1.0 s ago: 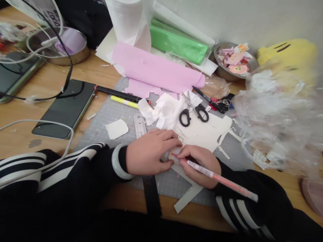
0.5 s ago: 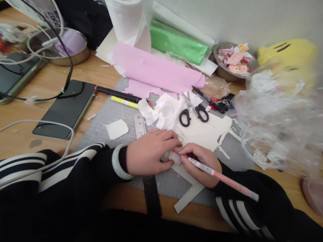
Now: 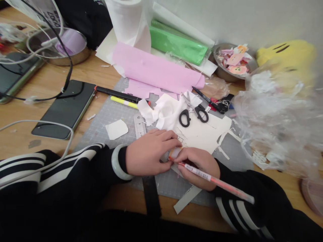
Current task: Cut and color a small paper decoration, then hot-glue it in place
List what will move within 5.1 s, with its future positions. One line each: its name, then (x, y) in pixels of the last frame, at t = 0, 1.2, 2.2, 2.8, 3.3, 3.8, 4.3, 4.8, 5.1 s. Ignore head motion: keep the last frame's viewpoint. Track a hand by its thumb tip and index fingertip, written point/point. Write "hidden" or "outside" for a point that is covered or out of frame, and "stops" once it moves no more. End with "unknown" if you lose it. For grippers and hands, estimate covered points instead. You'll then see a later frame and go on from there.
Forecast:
orange and white gel pen: (211, 179) (215, 173) (214, 173) (213, 174) (213, 173) (213, 174) (214, 173) (213, 175) (212, 172)
right hand: (180, 163)/(176, 164) (183, 157)/(178, 158) (181, 157)/(177, 158) (180, 158)/(178, 160) (180, 161)/(179, 164) (180, 161)/(178, 162) (181, 158)/(178, 160) (179, 162)/(177, 164) (178, 161)/(177, 161)

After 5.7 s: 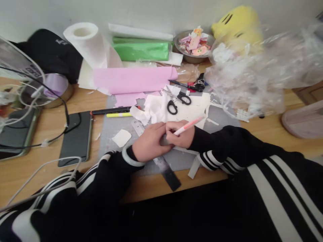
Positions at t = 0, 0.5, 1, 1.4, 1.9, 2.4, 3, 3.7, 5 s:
orange and white gel pen: (187, 126) (191, 123) (193, 120) (193, 121) (192, 121) (192, 123) (192, 127) stops
right hand: (166, 136)/(171, 138) (169, 135)/(172, 137) (169, 133)/(173, 135) (169, 133)/(172, 130) (168, 132)/(176, 131) (167, 137)/(174, 135) stops

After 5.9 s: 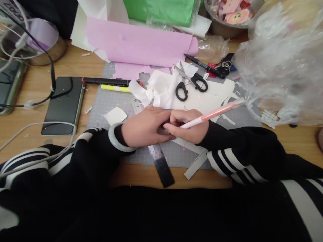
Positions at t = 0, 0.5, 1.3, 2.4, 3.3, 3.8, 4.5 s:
orange and white gel pen: (208, 116) (209, 114) (208, 110) (208, 106) (208, 106) (206, 103) (205, 104)
right hand: (165, 127)/(179, 131) (165, 126)/(175, 133) (167, 121)/(175, 133) (170, 120)/(171, 130) (171, 120)/(170, 130) (172, 119)/(173, 129) (171, 120)/(174, 131)

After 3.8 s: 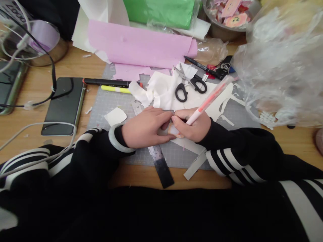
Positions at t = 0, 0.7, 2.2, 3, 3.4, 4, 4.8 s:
right hand: (171, 120)/(173, 129) (171, 121)/(174, 131) (173, 119)/(182, 129) (173, 119)/(184, 129) (173, 120)/(179, 130) stops

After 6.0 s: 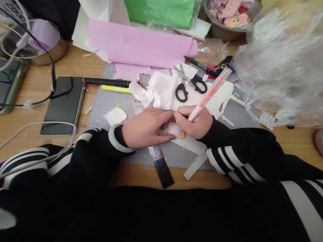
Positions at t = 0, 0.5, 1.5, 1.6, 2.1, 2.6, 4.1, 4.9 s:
orange and white gel pen: (206, 98) (204, 98) (206, 96) (202, 97) (203, 96) (204, 96) (209, 91) (206, 91)
right hand: (173, 117)/(188, 125) (174, 115)/(188, 125) (174, 114)/(187, 124) (174, 116)/(187, 124) (174, 115)/(189, 123) (175, 113)/(189, 122) (177, 110)/(192, 119) (177, 110)/(192, 120)

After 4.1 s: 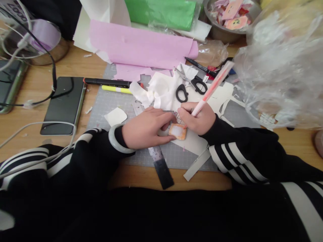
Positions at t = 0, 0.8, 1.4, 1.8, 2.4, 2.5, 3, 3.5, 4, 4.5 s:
orange and white gel pen: (209, 92) (207, 92) (202, 93) (203, 92) (206, 92) (207, 92) (210, 92) stops

